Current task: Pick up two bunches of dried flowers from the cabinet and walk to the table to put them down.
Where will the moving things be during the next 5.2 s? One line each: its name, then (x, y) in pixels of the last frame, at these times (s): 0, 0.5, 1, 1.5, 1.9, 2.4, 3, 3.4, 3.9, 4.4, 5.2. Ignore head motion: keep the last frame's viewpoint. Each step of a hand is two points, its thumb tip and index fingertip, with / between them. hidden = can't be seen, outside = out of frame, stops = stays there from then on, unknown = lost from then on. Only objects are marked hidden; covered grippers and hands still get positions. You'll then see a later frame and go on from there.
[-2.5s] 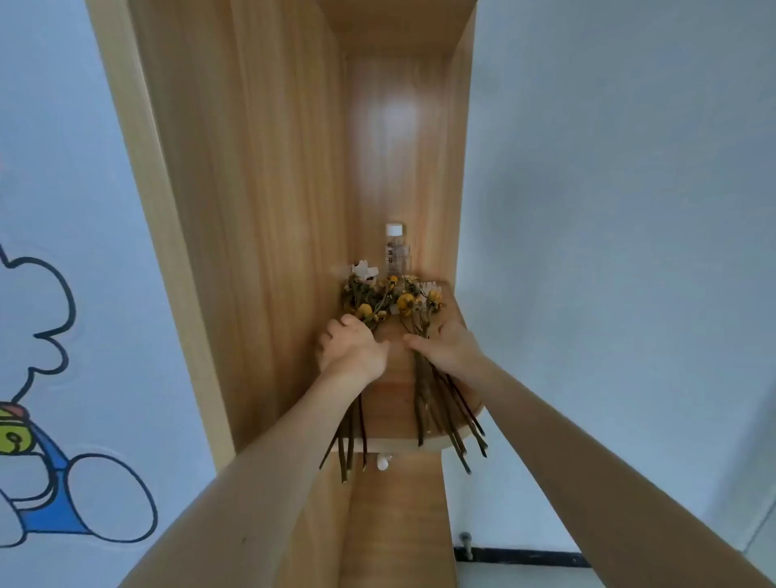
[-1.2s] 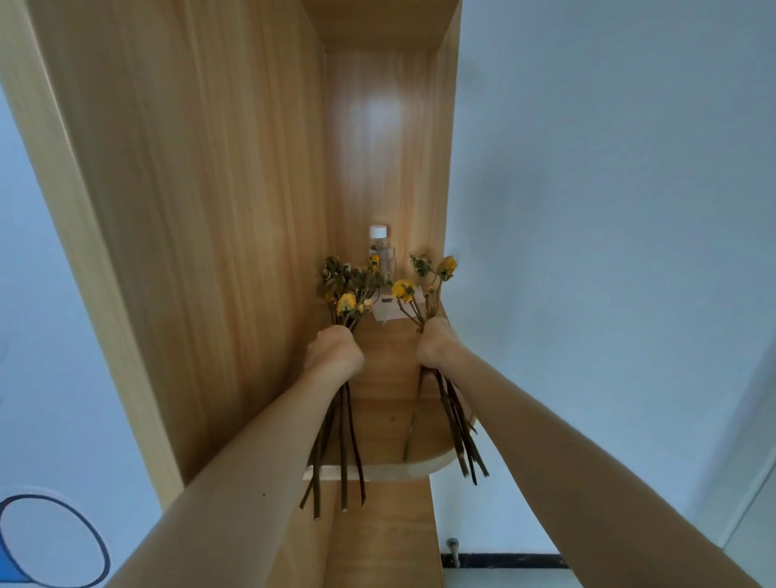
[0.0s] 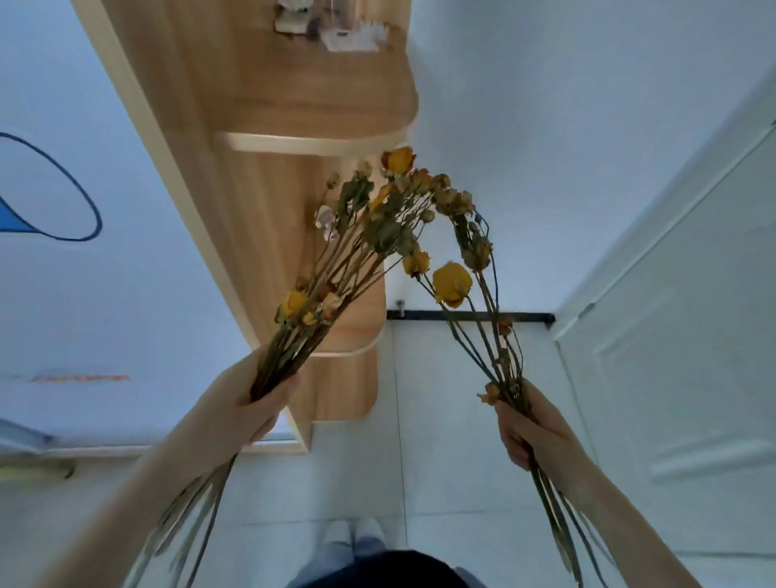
bunch of dried roses with leaves: (291, 346) (286, 464) (315, 470) (376, 478) (466, 566) outside outside hidden hidden hidden hidden
bunch of dried yellow roses: (503, 370) (486, 482) (487, 523) outside outside outside hidden hidden hidden hidden hidden
left hand: (294, 375)/(292, 383) (289, 498)/(289, 496) (319, 502)/(313, 502) (374, 505)/(365, 505) outside outside outside unknown
right hand: (493, 404)/(482, 399) (482, 517)/(473, 513) (475, 553)/(467, 549) outside outside outside unknown

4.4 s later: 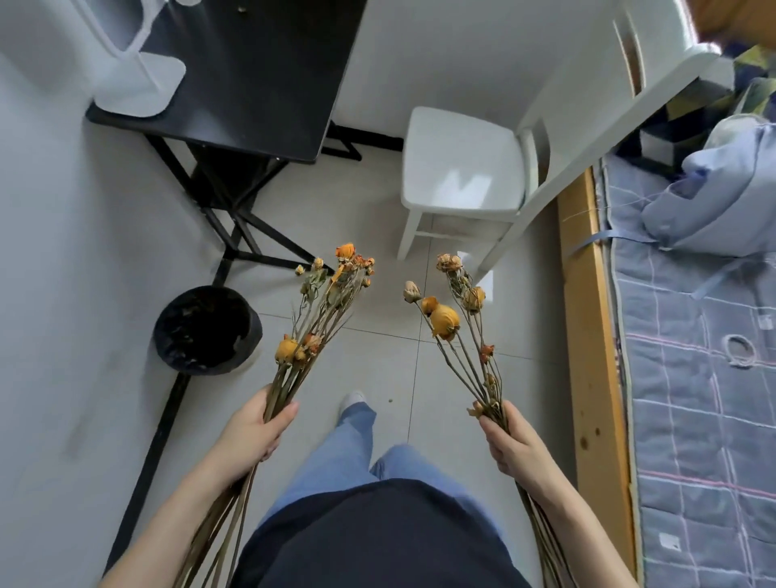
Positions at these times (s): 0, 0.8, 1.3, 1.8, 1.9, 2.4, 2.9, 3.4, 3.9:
bunch of dried roses with leaves: (285, 386) (380, 157) (348, 63) outside outside outside outside outside outside
bunch of dried yellow roses: (487, 390) (522, 166) (479, 86) (408, 15) (394, 2) outside outside outside outside
left hand: (299, 403)/(295, 406) (383, 190)/(377, 195) (354, 101)/(348, 107) (301, 30)/(296, 29) (295, 25)/(291, 24) outside outside outside outside
right hand: (480, 417)/(473, 418) (516, 190)/(512, 188) (478, 110)/(473, 112) (411, 42)/(406, 37) (398, 28)/(392, 22) outside outside outside outside

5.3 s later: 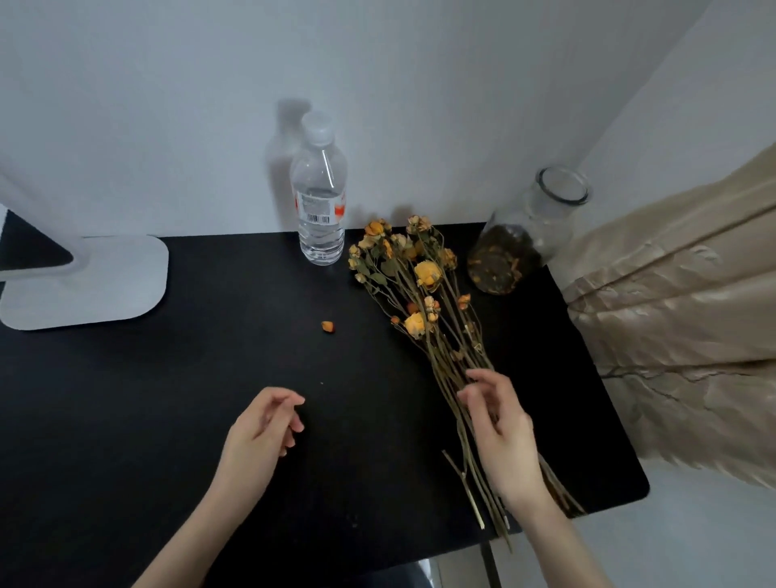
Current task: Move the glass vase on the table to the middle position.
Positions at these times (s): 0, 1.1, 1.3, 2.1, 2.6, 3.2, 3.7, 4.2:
clear glass vase: (524, 235) (524, 235) (518, 224) (524, 177) (293, 308) (256, 366) (269, 363) (267, 371)
left hand: (286, 400)/(305, 405) (498, 254)/(455, 207) (528, 249)/(479, 187) (547, 242)/(499, 150) (329, 402)/(239, 292) (290, 441)/(209, 336) (301, 415)/(230, 329) (297, 429)/(215, 338)
right hand: (471, 390)/(466, 368) (549, 198)/(596, 186) (525, 194)/(575, 176) (529, 145)/(579, 111) (236, 304)/(280, 241) (187, 383)/(221, 332) (208, 375)/(237, 338) (215, 385)/(249, 312)

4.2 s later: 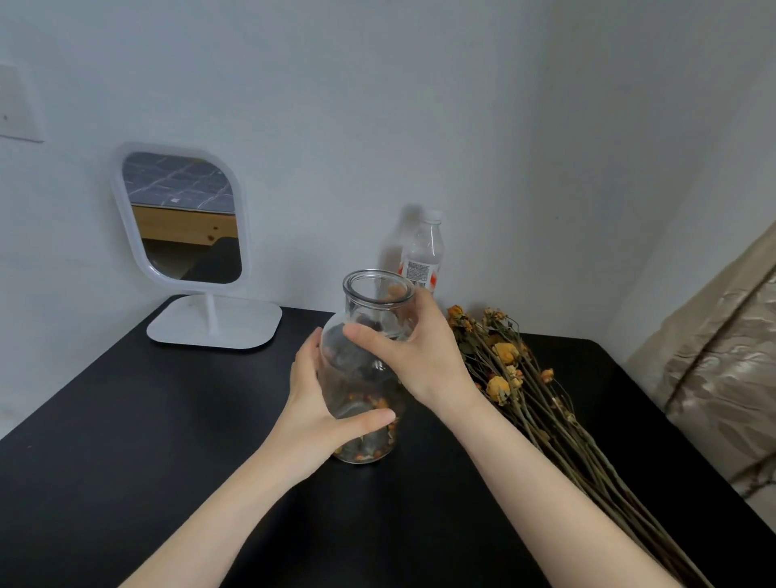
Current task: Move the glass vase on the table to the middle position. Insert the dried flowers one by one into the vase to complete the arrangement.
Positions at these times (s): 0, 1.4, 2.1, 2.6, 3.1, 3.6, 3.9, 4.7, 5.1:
long-stemmed dried orange rose: hidden (512, 405) (488, 423) (504, 404) (471, 153) outside outside (361, 223) (360, 253)
short-stemmed dried yellow rose: hidden (543, 423) (547, 427) (590, 370) (577, 269) (507, 162) (482, 131) (388, 254) (376, 296)
left hand: (393, 417)/(335, 323) (512, 403)/(513, 419) (490, 408)/(492, 428) (509, 391)/(507, 415) (471, 127)/(482, 157) outside (340, 37)/(350, 69) (368, 223)/(371, 241) (374, 258)/(373, 263)
right hand: (344, 328)/(378, 287) (531, 419)/(538, 420) (543, 416)/(544, 422) (579, 337)/(573, 351) (585, 197)/(568, 212) (528, 91)/(509, 100) (513, 61)/(498, 64) (384, 230)/(379, 236) (380, 261)/(373, 258)

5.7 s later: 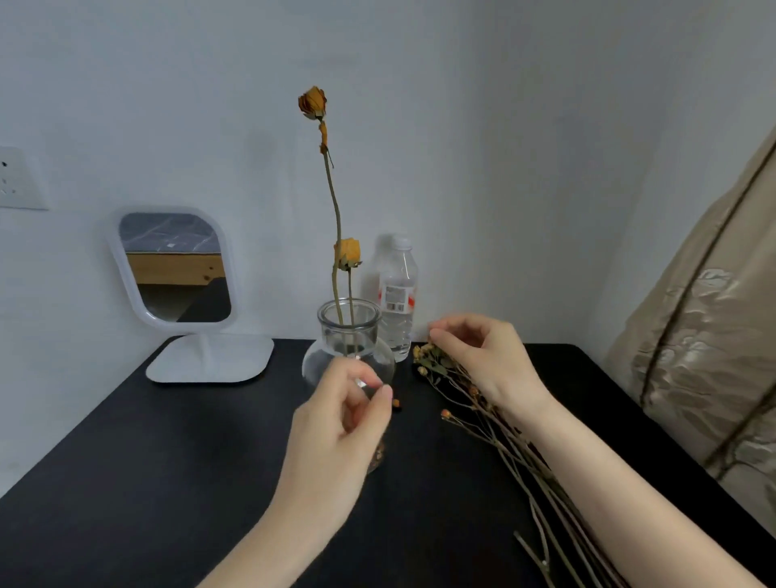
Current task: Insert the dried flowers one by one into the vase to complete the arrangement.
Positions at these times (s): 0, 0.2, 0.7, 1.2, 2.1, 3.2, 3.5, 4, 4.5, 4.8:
thin dried stem with small red bud: (503, 451) (503, 451) (503, 451) (512, 473) (508, 454) (501, 446) (507, 438) (509, 423) (503, 419) (493, 416)
branched dried stem with pale buds: hidden hidden hidden (542, 435) (550, 428) (561, 433) (566, 431) (570, 431) (578, 421) (586, 416)
left hand: (392, 393)/(389, 394) (482, 469)/(470, 443) (518, 457)/(512, 481) (515, 464)/(512, 483) (499, 440)/(515, 452) (492, 430)/(506, 445) (505, 427)/(516, 431) (504, 410)/(521, 414) (498, 405)/(510, 405) (486, 402)/(501, 403)
right hand: (431, 328)/(426, 329) (511, 382)/(500, 378) (523, 453)/(533, 453) (539, 429)/(538, 437) (546, 420)/(542, 430) (556, 425)/(551, 445) (561, 423)/(560, 445) (563, 428)/(564, 448) (572, 416)/(569, 434) (582, 410)/(578, 434)

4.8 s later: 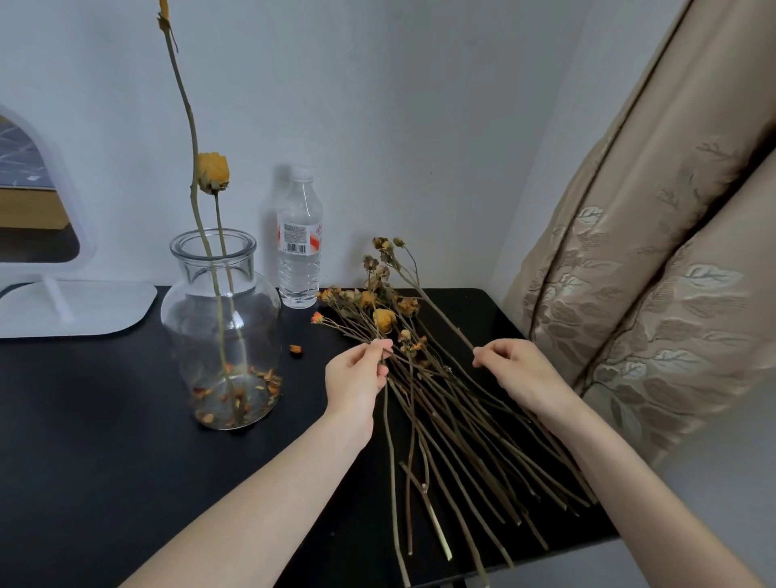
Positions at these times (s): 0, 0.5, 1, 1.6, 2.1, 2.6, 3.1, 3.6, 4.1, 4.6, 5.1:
thin dried stem with small red bud: (388, 355) (389, 357) (390, 355) (392, 365) (362, 272) (97, 53) (88, 8) (155, 128) (198, 245) (210, 267) (210, 267)
branched dried stem with pale buds: (474, 350) (479, 345) (483, 355) (480, 329) (468, 234) outside outside outside (213, 148) (181, 185) (181, 185)
left hand: (383, 343)/(397, 343) (381, 351)/(392, 348) (382, 342)/(398, 343) (389, 351)/(402, 355) (352, 243)/(376, 258) outside outside (137, 74)/(167, 114) (205, 210)/(214, 219) (191, 218)/(152, 214) (363, 410)/(359, 426)
right hand: (472, 345)/(466, 367) (478, 339)/(471, 359) (479, 352)/(477, 368) (476, 324)/(468, 336) (466, 232)/(452, 251) (278, 18)/(256, 34) outside (242, 70)/(226, 88) (219, 219)/(220, 236) (239, 218)/(238, 228) (430, 340)/(420, 338)

